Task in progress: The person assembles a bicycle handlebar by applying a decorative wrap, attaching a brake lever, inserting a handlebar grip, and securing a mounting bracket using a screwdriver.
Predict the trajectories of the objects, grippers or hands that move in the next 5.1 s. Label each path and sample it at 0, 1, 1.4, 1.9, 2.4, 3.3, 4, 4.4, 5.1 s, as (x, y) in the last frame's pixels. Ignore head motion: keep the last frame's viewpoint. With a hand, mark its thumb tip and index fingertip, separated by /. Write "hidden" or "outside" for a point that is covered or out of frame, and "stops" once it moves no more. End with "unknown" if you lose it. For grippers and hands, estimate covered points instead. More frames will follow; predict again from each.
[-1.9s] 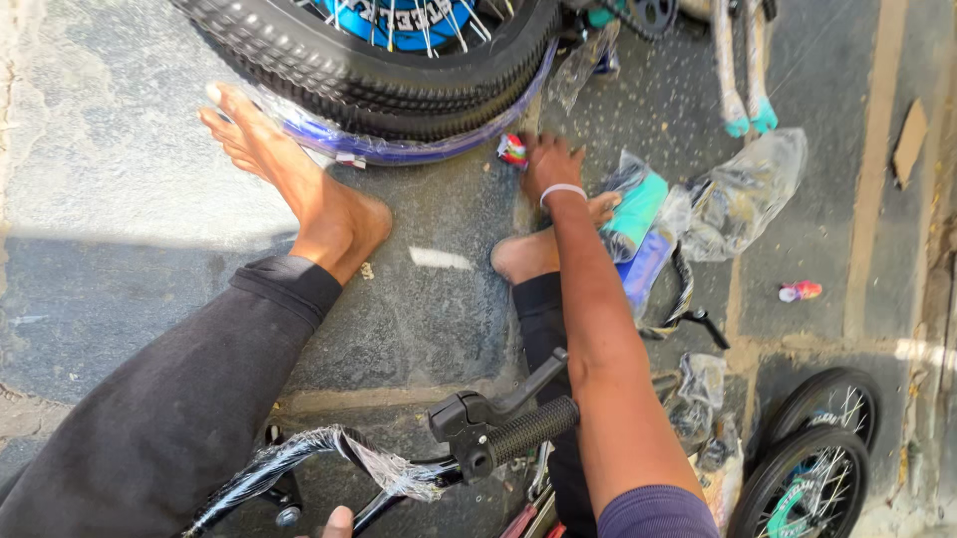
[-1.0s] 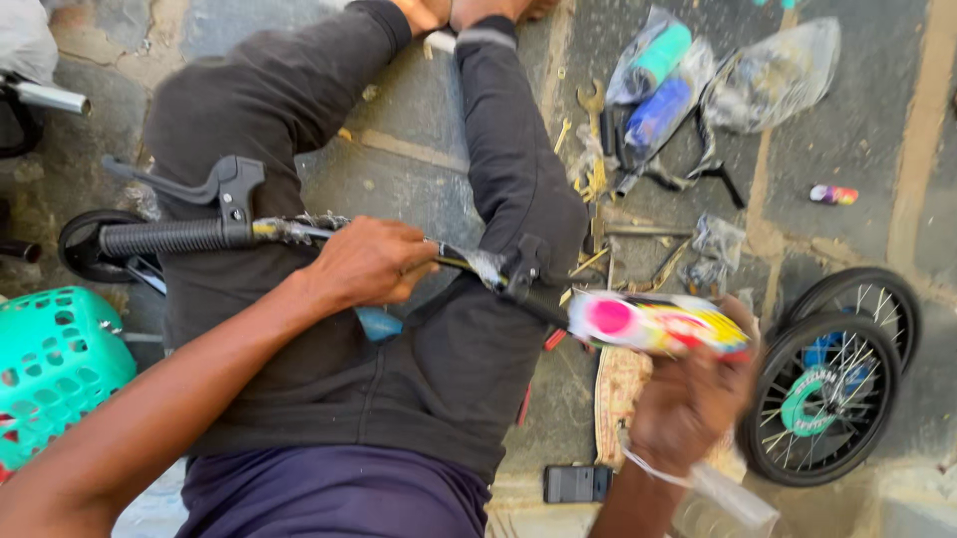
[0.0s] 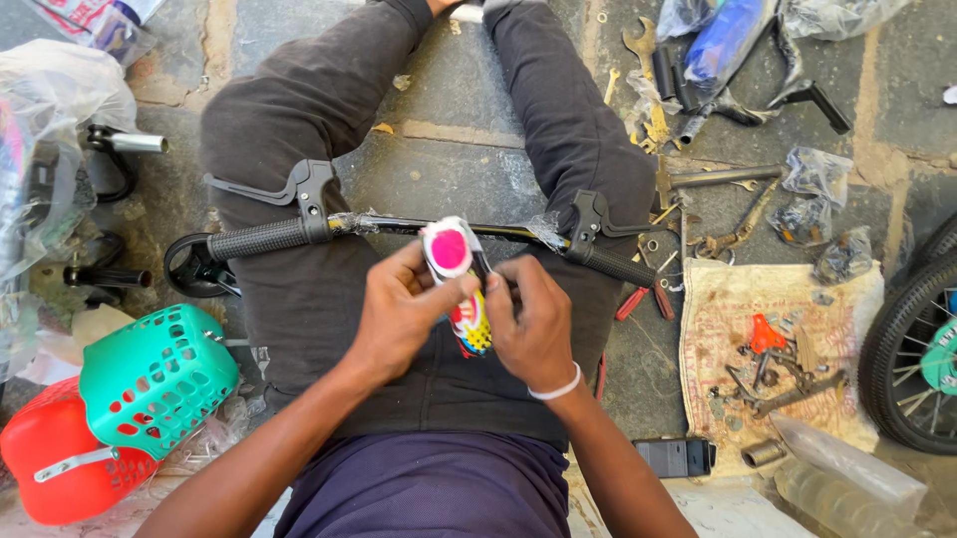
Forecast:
colorful printed pad wrap: (461, 291) (434, 282) (442, 267) (469, 380) (440, 389) (423, 306) (421, 332) (449, 290) (458, 245)
white foam tube: hidden (443, 267) (449, 320) (454, 282) (456, 296) (449, 238) (457, 237) (457, 237) hidden
left hand: (468, 283)/(466, 254) (391, 227)/(464, 210) (418, 218)/(494, 229) (480, 310)/(471, 277) (461, 318)/(462, 285) (407, 244)/(421, 237) (377, 261)/(403, 302) (411, 279)/(424, 275) (458, 208)/(454, 193)
right hand: (492, 274)/(498, 279) (458, 318)/(457, 272) (445, 358)/(457, 307) (465, 307)/(475, 257) (458, 325)/(474, 292) (463, 240)/(474, 221) (434, 356)/(429, 295) (484, 308)/(481, 277) (495, 295)/(494, 294)

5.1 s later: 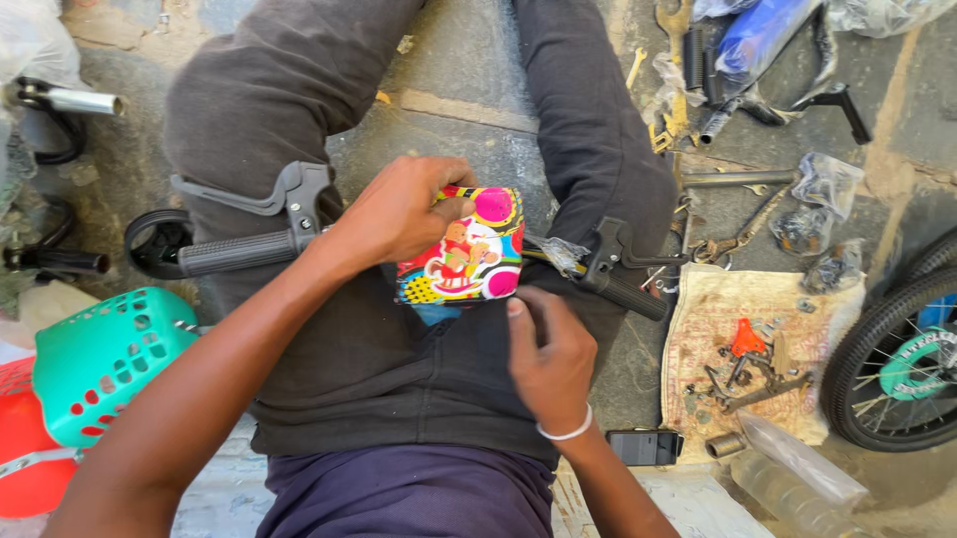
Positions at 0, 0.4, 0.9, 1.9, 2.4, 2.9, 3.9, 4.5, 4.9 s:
black bicycle handlebar with grips and brake levers: (434, 244) (434, 244) (434, 244) (434, 244) (434, 244) (434, 244) (434, 244) (457, 259) (493, 216)
colorful printed pad wrap: (467, 250) (436, 244) (453, 247) (468, 253) (462, 252) (462, 250) (457, 253) (467, 257) (510, 224)
left hand: (470, 209)/(467, 190) (401, 238)/(393, 209) (412, 258)/(417, 223) (437, 271)/(438, 270) (458, 272)/(470, 277) (466, 277)/(472, 288) (434, 260)/(435, 263) (446, 277)/(455, 237) (414, 247)/(405, 227)
right hand: (503, 308)/(501, 305) (452, 268)/(447, 225) (477, 279)/(474, 246) (474, 262)/(461, 230) (482, 275)/(469, 227) (482, 269)/(473, 227) (476, 285)/(471, 230) (476, 282)/(480, 237) (509, 245)/(526, 207)

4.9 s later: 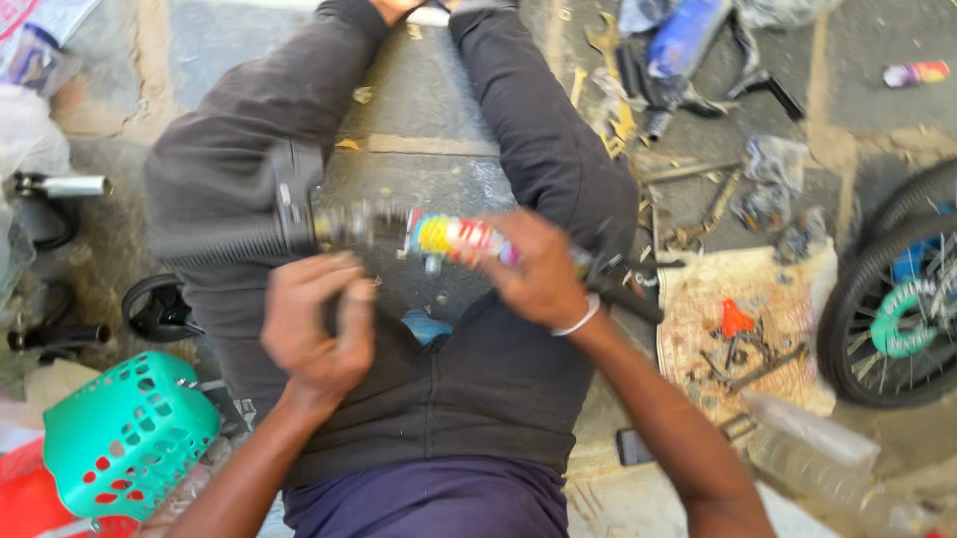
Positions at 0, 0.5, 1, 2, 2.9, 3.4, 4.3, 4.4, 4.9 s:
black bicycle handlebar with grips and brake levers: (434, 235) (681, 32) (529, 200) (535, 178) (528, 169) (529, 174) (522, 182) stops
colorful printed pad wrap: (461, 239) (735, 6) (558, 245) (572, 225) (555, 211) (556, 216) (556, 218) (556, 220) (554, 230)
long silver stem bolt: hidden hidden (529, 208) (535, 189) (524, 179) (524, 186) (523, 190) (526, 185) (520, 198)
left hand: (370, 275)/(356, 259) (405, 31)/(455, 63) (451, 166)/(467, 174) (457, 152)/(465, 157) (451, 133)/(459, 142) (452, 138)/(460, 147) (443, 146)/(449, 156) (444, 146)/(450, 155) (451, 149)/(453, 158)
right hand: (462, 259)/(474, 221) outside (580, 213)/(574, 218) (543, 181)/(542, 179) (529, 174)/(533, 170) (531, 171)/(526, 176) (532, 175)/(536, 180) (534, 168)/(539, 175) (530, 185)/(525, 191)

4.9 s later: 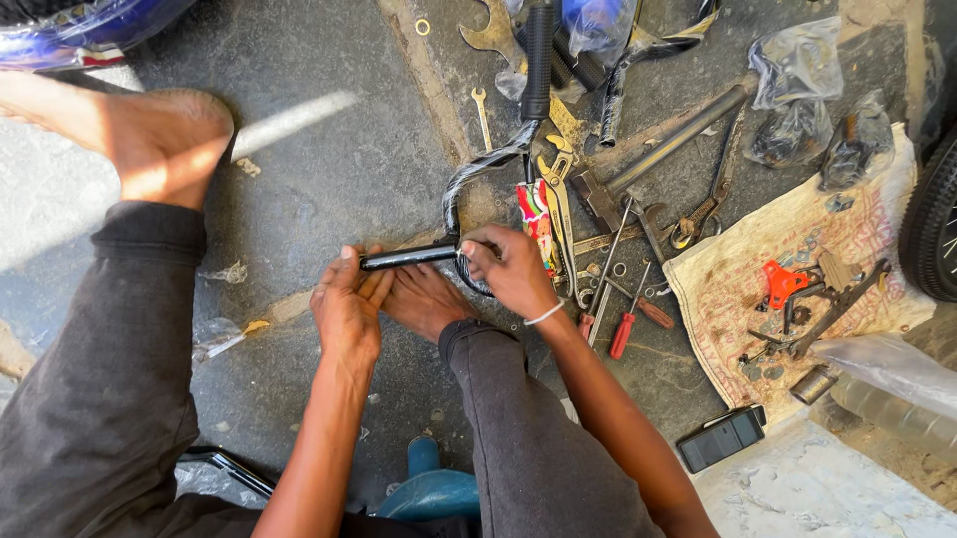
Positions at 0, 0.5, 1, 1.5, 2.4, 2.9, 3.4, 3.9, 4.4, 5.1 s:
black bicycle handlebar with grips and brake levers: (456, 242) (466, 234) (464, 226) (453, 218) (436, 200) stops
colorful printed pad wrap: (537, 221) (540, 202) (518, 194) stops
long silver stem bolt: (465, 251) (482, 235) (537, 209) (271, 255) (281, 245) (274, 227) (267, 209) stops
small dark wedge nut: hidden hidden (301, 255) hidden hidden hidden hidden hidden hidden (255, 242)
blue water bottle: (595, 21) (595, 21) (595, 21) (595, 21) outside outside outside (276, 475) (329, 445) (354, 469)
clear plastic bottle bag: (597, 28) (597, 28) (597, 28) (597, 28) outside outside (199, 537) (263, 469) (312, 435) (342, 459)
left hand: (349, 247)/(361, 246) (359, 243)/(372, 243) (289, 243)/(295, 239) (299, 248)/(295, 258) (283, 243)/(257, 232) (173, 478)/(260, 346) (215, 433)/(264, 428) (300, 374)/(315, 380) (268, 311)/(292, 327) (346, 371)/(330, 351)
right hand: (466, 242)/(464, 246) (482, 232)/(486, 228) (581, 209)/(571, 202) (425, 258)/(428, 223) outside/(700, 26) (925, 341)/(879, 372) (326, 518)/(319, 460) (344, 415)/(343, 376) (365, 453)/(368, 449) (386, 454)/(391, 421)

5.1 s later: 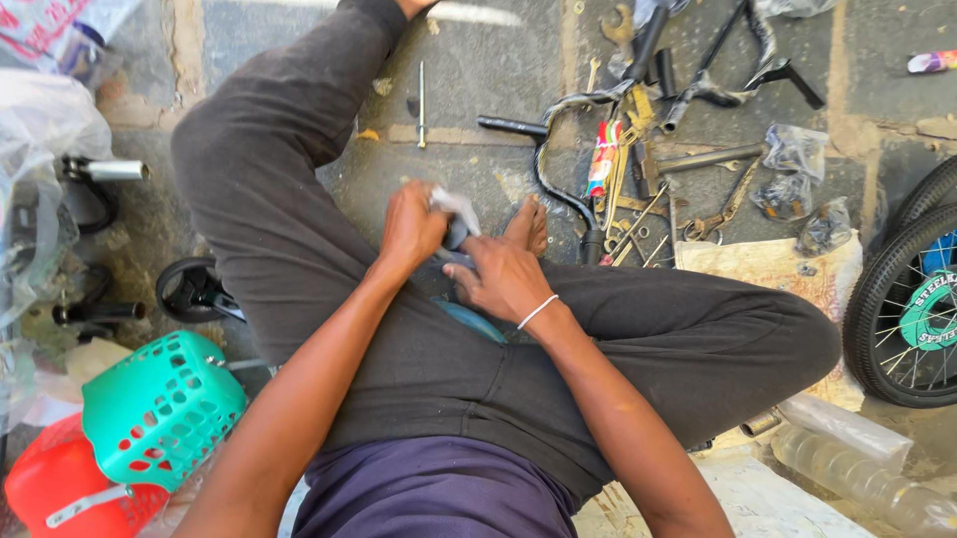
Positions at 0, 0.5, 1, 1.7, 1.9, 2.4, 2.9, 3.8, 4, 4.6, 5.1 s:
blue water bottle: (453, 239) (456, 241) (475, 213) (502, 174) (517, 170) (655, 134) (668, 139) (478, 172) (490, 105) outside (464, 23)
black bottle cap: hidden hidden hidden (572, 206) (579, 197) (684, 192) (686, 194) (548, 209) (562, 137) (594, 1) outside
clear plastic bottle bag: (455, 221) (441, 212) (466, 183) (519, 182) (491, 160) (514, 147) (421, 101) hidden hidden hidden hidden
left hand: (449, 201)/(441, 185) (423, 170)/(425, 175) (465, 189)/(465, 187) (456, 149)/(468, 153) (415, 139)/(420, 146) (455, 96)/(459, 87) outside (453, 140)/(457, 158) (448, 62)/(462, 102) outside/(453, 2) outside
right hand: (456, 266)/(466, 248) (456, 267)/(468, 263) (461, 229)/(474, 204) (539, 222)/(558, 194) (557, 213)/(580, 178) (651, 179)/(688, 164) (652, 180)/(692, 163) (519, 244)/(548, 179) (546, 204)/(548, 113) (523, 87)/outside outside

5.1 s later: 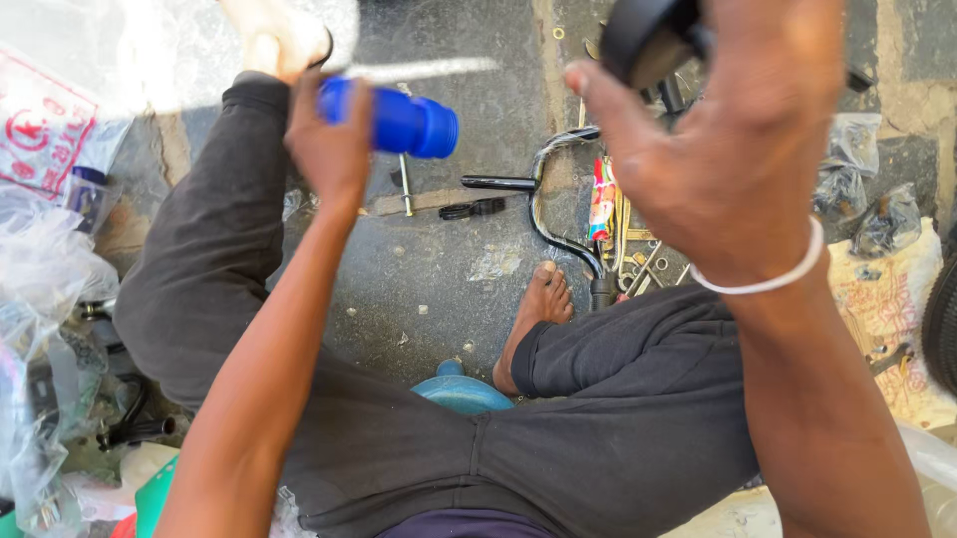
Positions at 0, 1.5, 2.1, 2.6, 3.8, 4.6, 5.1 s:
blue water bottle: (389, 120) (432, 246) (424, 238) (438, 242) hidden hidden hidden
black bottle cap: (652, 36) (502, 239) (504, 226) (500, 229) hidden hidden hidden
black plastic mounting bracket: (473, 208) (473, 208) (473, 208) (473, 208) (473, 208) (430, 213) (415, 246)
left hand: (367, 86)/(344, 72) (386, 218)/(405, 223) (380, 214)/(396, 215) (392, 219)/(410, 227) (339, 47)/outside (427, 196)/(411, 176) (429, 226)/(425, 229)
right hand: (592, 90)/outside (490, 280)/(502, 201) (516, 239)/(539, 170) (497, 236)/(516, 182) (503, 239)/(503, 219) (445, 215)/(439, 230) (501, 52)/(483, 14)

